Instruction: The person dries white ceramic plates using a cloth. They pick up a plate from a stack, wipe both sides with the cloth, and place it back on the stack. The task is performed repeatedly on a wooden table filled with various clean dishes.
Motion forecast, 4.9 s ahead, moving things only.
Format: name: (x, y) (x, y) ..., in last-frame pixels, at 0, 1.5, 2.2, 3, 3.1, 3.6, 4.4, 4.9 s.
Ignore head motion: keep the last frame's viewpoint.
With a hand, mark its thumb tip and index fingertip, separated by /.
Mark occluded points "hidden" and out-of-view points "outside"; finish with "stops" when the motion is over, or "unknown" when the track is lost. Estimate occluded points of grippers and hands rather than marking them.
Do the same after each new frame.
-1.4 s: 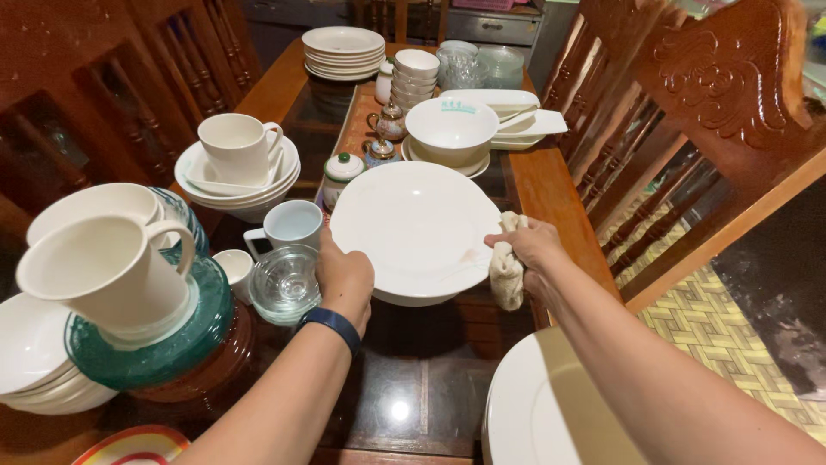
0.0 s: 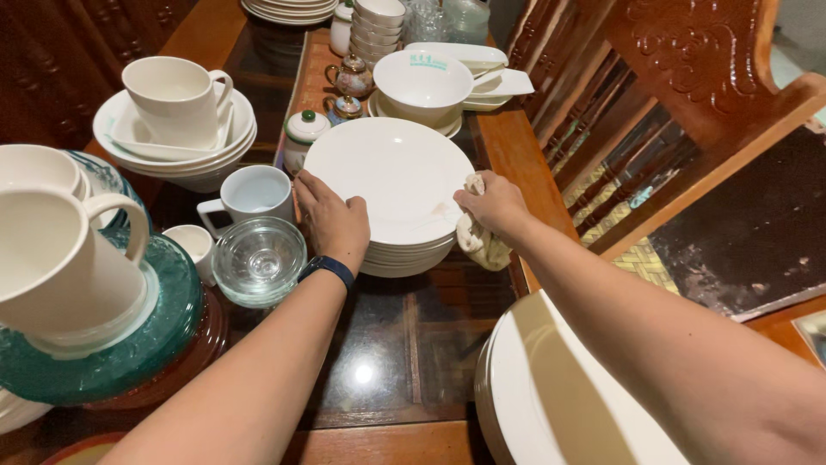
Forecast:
white plate with brown stain: (390, 180) (406, 196) stops
white wide-rimmed plate: (583, 394) outside outside outside outside outside outside outside
cream drying cloth: (480, 232) (610, 367) (594, 362) outside outside (393, 447) outside outside
left hand: (350, 199)/(298, 172) outside outside/(505, 459) outside outside outside outside/(186, 433) outside/(220, 411)
right hand: (456, 195)/(470, 189) (578, 364)/(596, 315) (567, 354)/(591, 289) outside/(311, 436) outside/(318, 420) (378, 401)/(340, 402) (242, 436)/(243, 387) (246, 445)/(246, 402)

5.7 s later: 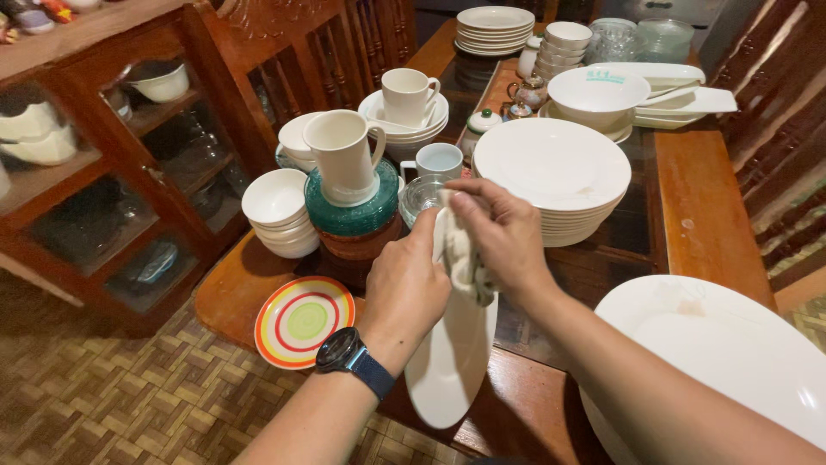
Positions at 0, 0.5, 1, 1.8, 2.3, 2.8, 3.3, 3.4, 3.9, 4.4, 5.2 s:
white wide-rimmed plate: (453, 318) (461, 325) (450, 313) (454, 298) (443, 288) (441, 291) (453, 295) (452, 299) (453, 297) (451, 295) (426, 300)
cream drying cloth: (466, 256) (473, 261) (465, 250) (460, 243) (440, 310) (448, 283) (462, 238) (455, 250) (463, 245) (480, 239) (470, 243)
left hand: (431, 257)/(435, 209) (433, 280)/(427, 223) (448, 250)/(430, 221) (442, 221)/(434, 220) (432, 213)/(422, 216) (431, 215)/(421, 216) (443, 220)/(431, 221) (443, 229)/(431, 210) (444, 232)/(433, 208) (443, 241)/(436, 217) (440, 227)/(432, 223)
right hand: (457, 202)/(451, 189) (473, 201)/(466, 201) (459, 182)/(454, 180) (465, 178)/(462, 174) (443, 253)/(448, 242) (451, 233)/(455, 229) (469, 175)/(466, 170) (457, 186)/(449, 178) (455, 176)/(450, 167) (482, 176)/(474, 177) (480, 178)/(477, 183)

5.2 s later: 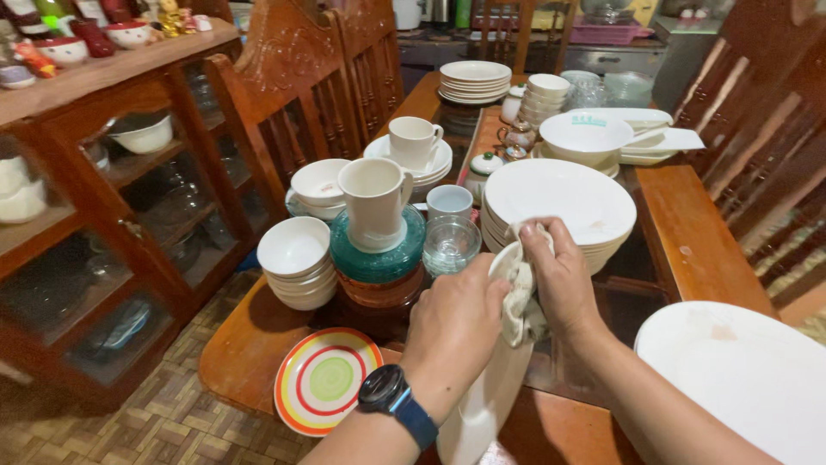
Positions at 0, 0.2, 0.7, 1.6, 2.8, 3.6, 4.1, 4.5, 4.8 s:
white wide-rimmed plate: (497, 359) (501, 341) (479, 360) (482, 381) (521, 269) (512, 336) (469, 365) (463, 368) (463, 367)
cream drying cloth: (520, 294) (521, 283) (507, 273) (502, 287) (531, 300) (528, 277) (477, 367) (468, 398) (476, 383)
left hand: (507, 281)/(492, 276) (502, 275)/(495, 264) (501, 264)/(493, 261) (511, 275)/(493, 268) (519, 282)/(509, 281) (519, 274)/(512, 274) (492, 265)/(481, 264) (477, 268)/(470, 267) (476, 269)/(470, 268)
right hand: (528, 229)/(520, 234) (530, 213)/(524, 218) (526, 220)/(519, 223) (514, 239)/(505, 239) (539, 222)/(526, 242) (552, 229)/(531, 242) (501, 282)/(511, 284) (480, 311)/(480, 309) (486, 307)/(492, 306)

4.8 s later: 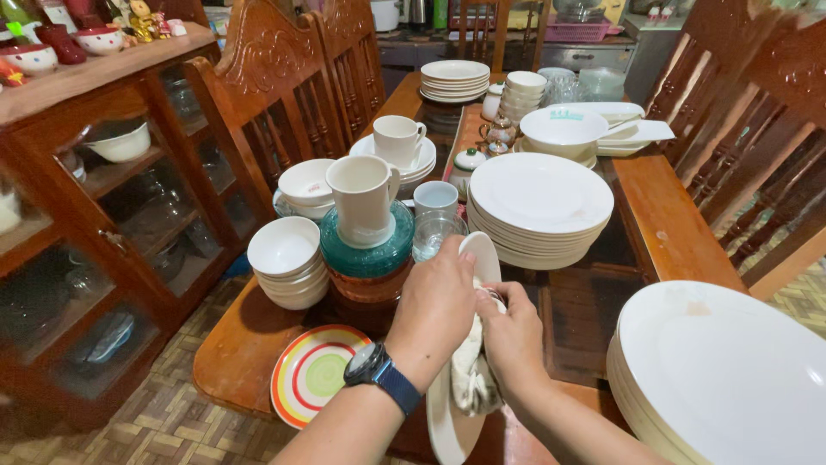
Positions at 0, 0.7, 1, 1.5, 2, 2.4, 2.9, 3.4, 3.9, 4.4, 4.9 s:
white wide-rimmed plate: (461, 349) (460, 352) (454, 350) (470, 357) (475, 363) (477, 363) (485, 338) (479, 354) (467, 358) stops
cream drying cloth: (474, 366) (480, 369) (454, 394) (494, 294) (496, 294) (500, 289) (509, 284) (490, 288) (479, 296) (475, 303) (481, 296)
left hand: (470, 254)/(464, 254) (467, 254)/(460, 251) (459, 251)/(455, 252) (463, 279)/(471, 249) (466, 289)/(472, 249) (469, 288)/(479, 253) (464, 313)/(467, 256) (474, 308)/(468, 260) (464, 287)/(457, 255) (453, 294)/(452, 262) (460, 288)/(460, 265)
right hand: (480, 292)/(486, 291) (483, 302)/(491, 301) (459, 314)/(457, 309) (492, 227)/(486, 227) (492, 222)/(481, 224) (513, 224)/(501, 239) (520, 205)/(513, 222) (488, 207)/(488, 231) (481, 211)/(478, 227) (465, 225)/(464, 241) (471, 211)/(468, 231)

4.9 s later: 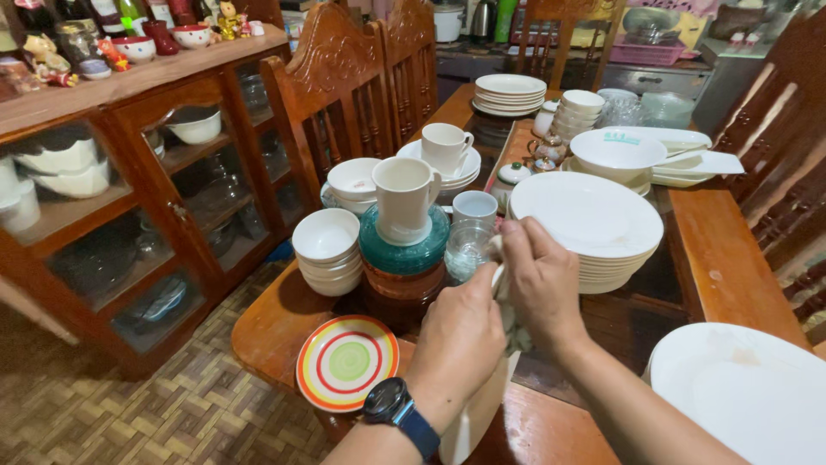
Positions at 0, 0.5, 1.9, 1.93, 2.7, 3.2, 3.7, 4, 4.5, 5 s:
white wide-rimmed plate: (493, 372) (502, 370) (473, 353) (471, 352) (469, 352) (475, 352) (482, 347) (476, 356) (483, 353) (481, 372)
cream drying cloth: (511, 310) (525, 320) (482, 360) (477, 374) (473, 398) (517, 405) outside (496, 358) (479, 412) (483, 367)
left hand: (491, 299)/(493, 277) (523, 294)/(511, 283) (482, 269)/(474, 250) (481, 273)/(473, 249) (471, 279)/(464, 245) (473, 283)/(466, 244) (479, 280)/(474, 246) (483, 287)/(476, 250) (481, 291)/(478, 254) (486, 274)/(482, 264)
right hand: (510, 226)/(505, 245) (560, 262)/(542, 276) (490, 289)/(493, 288) (486, 300)/(489, 297) (465, 326)/(466, 319) (501, 344)/(506, 339) (471, 403)/(476, 392) (493, 298)/(499, 298) (493, 330)/(500, 331) (492, 274)/(492, 272)

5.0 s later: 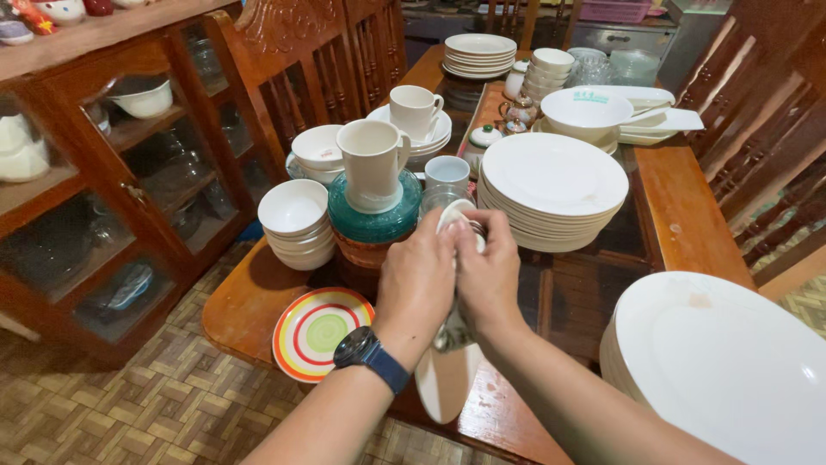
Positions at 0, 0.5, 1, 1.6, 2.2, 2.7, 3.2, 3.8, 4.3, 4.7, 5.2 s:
white wide-rimmed plate: (450, 320) (488, 296) (497, 249) (490, 236) (475, 217) (534, 272) (527, 280) (505, 284) (475, 314) (451, 303) (443, 303)
cream drying cloth: (454, 316) (471, 266) (498, 275) (521, 228) (572, 311) (658, 279) (608, 272) (563, 293) (538, 334) (504, 268) (477, 275)
left hand: (452, 223)/(449, 214) (434, 193)/(442, 189) (437, 147)/(439, 134) (433, 135)/(445, 121) (400, 170)/(408, 146) (473, 325)/(460, 317) (490, 355)/(461, 315) (478, 253)/(482, 251) (482, 204)/(473, 230) (465, 199)/(452, 232) (457, 203)/(445, 219)
right hand: (460, 225)/(460, 224) (467, 183)/(470, 176) (477, 177)/(484, 172) (510, 128)/(521, 121) (554, 253)/(543, 252) (617, 231)/(625, 211) (578, 229)/(585, 198) (545, 235)/(550, 207) (477, 291)/(485, 264) (513, 199)/(507, 199) (481, 212)/(481, 209)

